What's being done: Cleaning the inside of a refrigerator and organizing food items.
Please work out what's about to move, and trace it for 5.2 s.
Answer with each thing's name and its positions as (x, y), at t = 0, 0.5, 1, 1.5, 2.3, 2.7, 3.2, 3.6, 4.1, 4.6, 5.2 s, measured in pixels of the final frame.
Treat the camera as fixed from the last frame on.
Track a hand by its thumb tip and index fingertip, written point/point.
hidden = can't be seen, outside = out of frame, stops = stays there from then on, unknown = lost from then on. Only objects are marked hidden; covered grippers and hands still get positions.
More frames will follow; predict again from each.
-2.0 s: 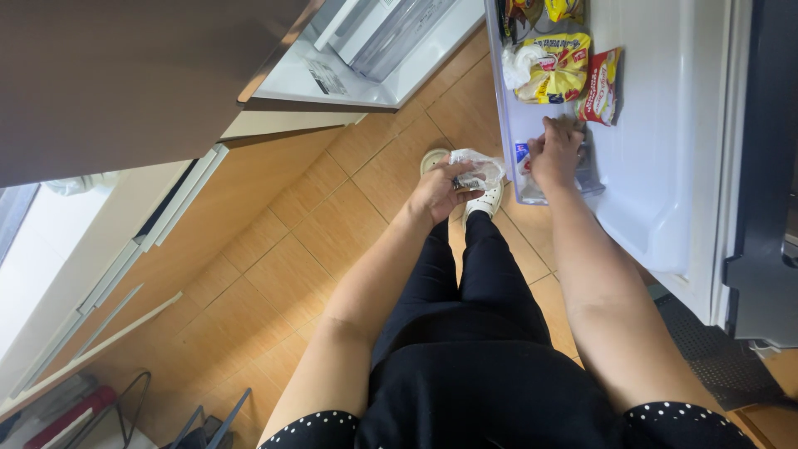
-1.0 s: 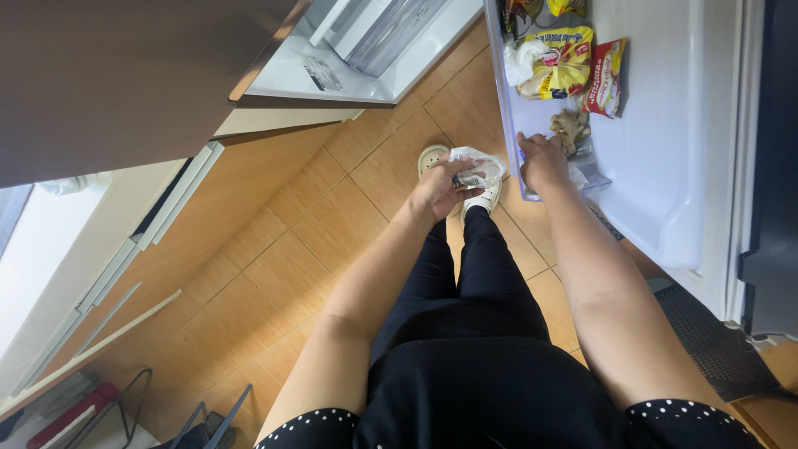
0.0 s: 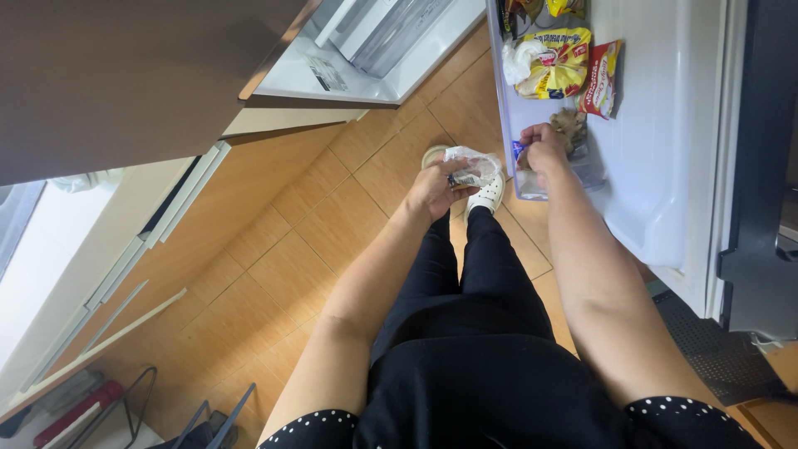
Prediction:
clear plastic wrapper: (474, 166) (475, 166) (470, 179) (473, 198) (462, 180) (430, 158) (536, 190) (633, 163) (639, 126) (654, 117) (661, 107)
small blue and white packet: (519, 150) (495, 151) (495, 151) (495, 151) (495, 151) (495, 151) (495, 151) (495, 151) (495, 151) (518, 87) (521, 92)
small dark packet with barcode: (458, 180) (471, 174) (468, 177) (477, 188) (478, 173) (503, 146) (543, 105) (550, 123) (548, 118) (559, 118) (559, 118)
left hand: (462, 159)/(469, 156) (464, 158)/(471, 154) (461, 169)/(468, 152) (463, 175)/(481, 162) (468, 170)/(468, 152) (429, 154)/(428, 139) (515, 123)/(525, 98) (532, 148)/(540, 135) (536, 142)/(534, 135) (541, 108)/(540, 108) (549, 118)/(545, 110)
right hand: (526, 152)/(520, 135) (486, 174)/(483, 168) (491, 184)/(483, 173) (490, 185)/(490, 176) (484, 194)/(453, 182) (469, 195)/(469, 161) (598, 175)/(557, 166) (698, 163)/(654, 158) (687, 129)/(651, 122) (700, 122)/(669, 114) (717, 124)/(677, 106)

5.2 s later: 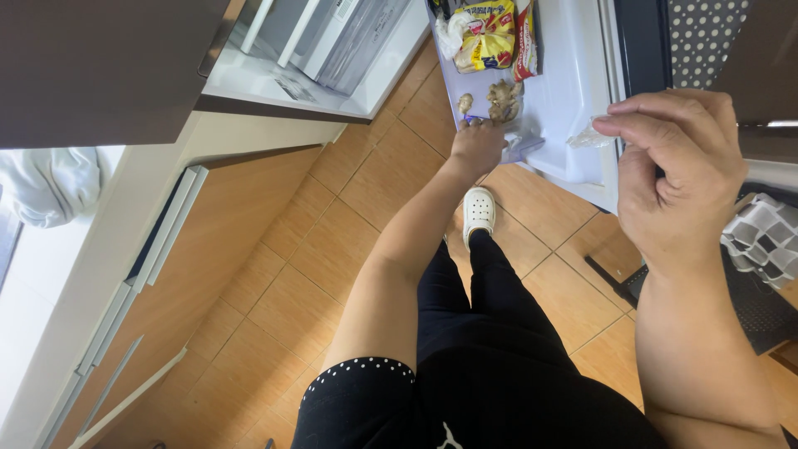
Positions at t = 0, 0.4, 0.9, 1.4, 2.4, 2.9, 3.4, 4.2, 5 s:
clear plastic wrapper: (589, 137) (573, 140) (416, 246) (248, 259) outside stops
white and light blue cloth: (50, 185) (50, 185) (50, 185) (50, 185) (50, 185) (50, 185) (50, 185) (64, 202) (104, 176)
small blue and white packet: (474, 121) (476, 117) (448, 140) stops
left hand: (503, 142)/(499, 135) (508, 141)/(505, 138) (414, 193)/(423, 155) (234, 228)/(252, 200) (196, 220)/(167, 203) (332, 164)/(320, 146) (277, 190)/(263, 179) (89, 211)/(52, 211) (107, 190)/(64, 186)
right hand: (646, 145)/(605, 133) (642, 149)/(598, 129) (468, 196)/(446, 184) (265, 263)/(230, 245) (334, 144)/(328, 119) (406, 148)/(392, 129) (377, 170)/(366, 154) (294, 202)/(287, 189) (328, 174)/(323, 158)

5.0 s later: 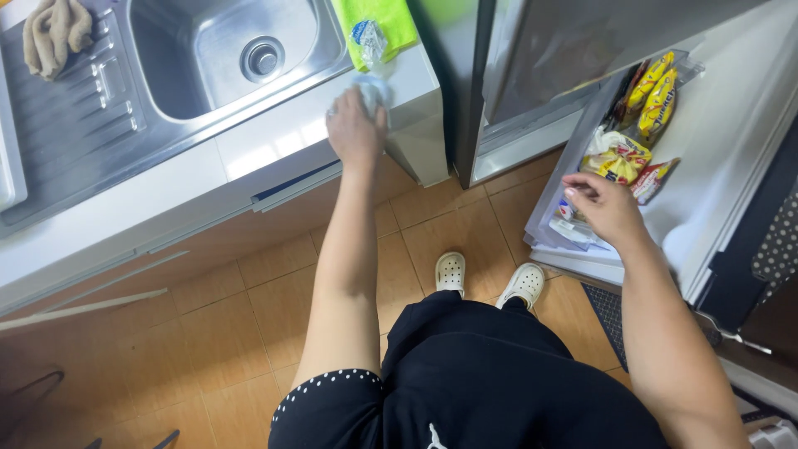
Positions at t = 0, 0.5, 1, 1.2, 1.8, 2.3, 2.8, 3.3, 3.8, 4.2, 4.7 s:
white and light blue cloth: (368, 97) (493, 174) (572, 217) (609, 246) (743, 241) (704, 197) (647, 121) (658, 105) (676, 35) (642, 41) (628, 54)
refrigerator door with clear bins: (692, 162) (692, 162) (692, 162) (692, 162) (692, 162) (692, 162) outside outside outside outside (792, 126)
left hand: (382, 108)/(357, 86) (493, 178)/(487, 156) (572, 205)/(570, 198) (609, 222)/(608, 215) (758, 245)/(727, 206) (709, 226)/(695, 169) (646, 131)/(643, 108) (644, 109)/(656, 95) (661, 74)/(680, 57) (656, 64)/(663, 55) (650, 71)/(651, 63)
right hand: (569, 192)/(567, 179) (568, 207)/(569, 190) (604, 244)/(618, 195) (633, 248)/(628, 201) (744, 247)/(777, 209) (691, 204)/(687, 188) (731, 176)/(759, 163) (702, 154)/(714, 138) (677, 152)/(689, 140) (675, 149)/(687, 132) (679, 155)/(685, 138)

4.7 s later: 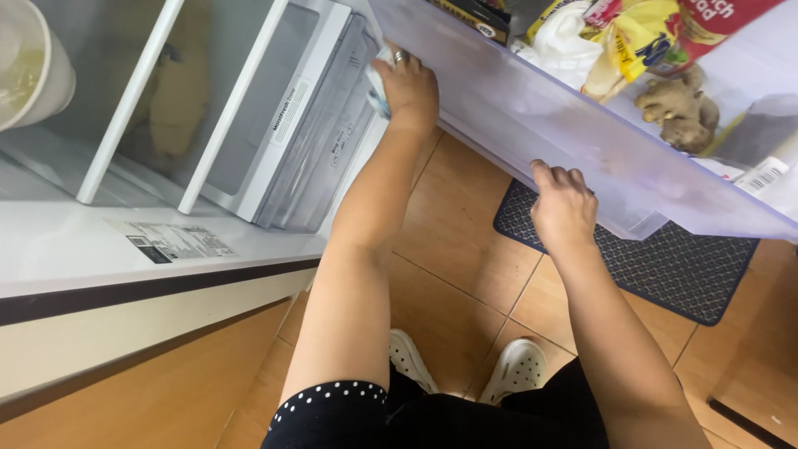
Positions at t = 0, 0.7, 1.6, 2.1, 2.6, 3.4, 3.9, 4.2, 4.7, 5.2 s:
white and light blue cloth: (378, 87) (496, 144) (463, 95) (564, 139) (563, 150) (580, 175) (370, 62) (482, 153) (386, 94) (459, 121)
left hand: (425, 86)/(418, 72) (563, 190)/(566, 174) (459, 64)/(448, 49) (606, 192)/(603, 170) (584, 225)/(597, 188) (636, 208)/(646, 183) (401, 71)/(359, 62) (516, 163)/(487, 146) (401, 83)/(388, 79) (530, 143)/(507, 117)
right hand: (550, 191)/(539, 162) (568, 206)/(573, 200) (557, 208)/(551, 194) (576, 201)/(613, 159) (582, 233)/(589, 214) (613, 221)/(623, 199) (548, 196)/(557, 185) (548, 202)/(558, 186) (556, 199)/(564, 191) (552, 209)/(565, 195)

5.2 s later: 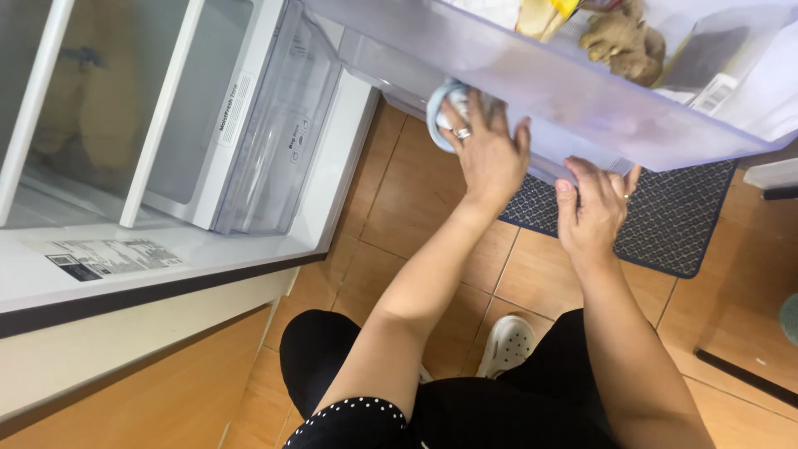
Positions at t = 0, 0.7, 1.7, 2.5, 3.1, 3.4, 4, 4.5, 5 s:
white and light blue cloth: (451, 112) (445, 70) (421, 58) (390, 109) (196, 173) (209, 106) (206, 154) (229, 84) (248, 125)
refrigerator door with clear bins: (611, 69) (611, 69) (611, 69) (509, 97) (420, 142) (354, 106) stops
clear crisper drawer: (284, 131) (284, 131) (284, 131) (284, 131) (284, 131) (284, 131) (284, 131) (284, 131) (199, 186)
left hand: (524, 121)/(497, 102) (519, 59)/(509, 35) (487, 71)/(466, 43) (385, 137)/(380, 108) (232, 152)/(205, 146) (257, 106)/(225, 89) (253, 150)/(216, 134) (260, 131)/(242, 83) (273, 163)/(265, 130)
right hand: (560, 176)/(568, 163) (588, 169)/(592, 152) (605, 169)/(645, 142) (485, 158)/(494, 129) (403, 154)/(407, 112) (386, 153)/(389, 101) (380, 144)/(387, 85) (385, 141)/(389, 81) (388, 138)/(386, 83)

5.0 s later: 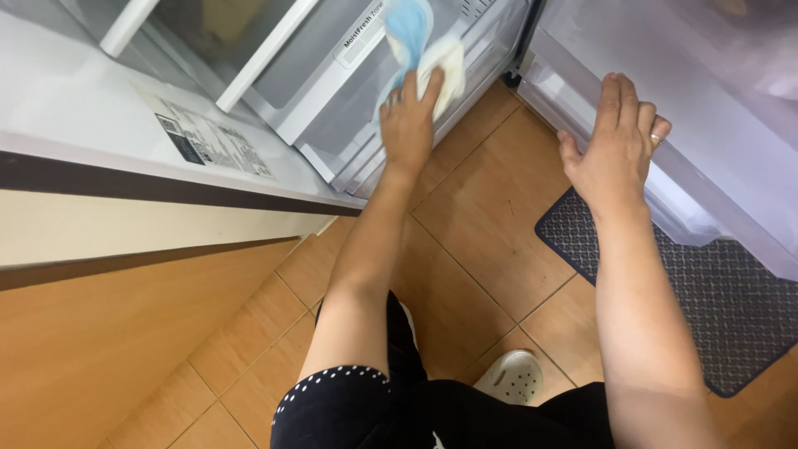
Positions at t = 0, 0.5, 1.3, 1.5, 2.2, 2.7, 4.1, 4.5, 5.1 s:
white and light blue cloth: (421, 60) (389, 133) (411, 53) (413, 78) (381, 73) (439, 101) (387, 48) (390, 65) (450, 111)
clear crisper drawer: (418, 94) (416, 94) (396, 88) (398, 86) (393, 73) (431, 87) (386, 51) (378, 56) (404, 52)
left hand: (418, 109)/(436, 73) (405, 160)/(413, 139) (416, 92)/(426, 58) (420, 104)/(427, 89) (327, 72)/(356, 63) (388, 109)/(398, 103) (350, 60)/(351, 46) (365, 62)/(368, 50) (433, 90)/(448, 77)
right hand: (565, 139)/(612, 84) (564, 140)/(614, 83) (582, 141)/(632, 85) (585, 141)/(638, 85) (590, 128)/(640, 78) (605, 115)/(635, 75) (595, 98)/(629, 60) (588, 101)/(622, 58) (574, 119)/(623, 54)

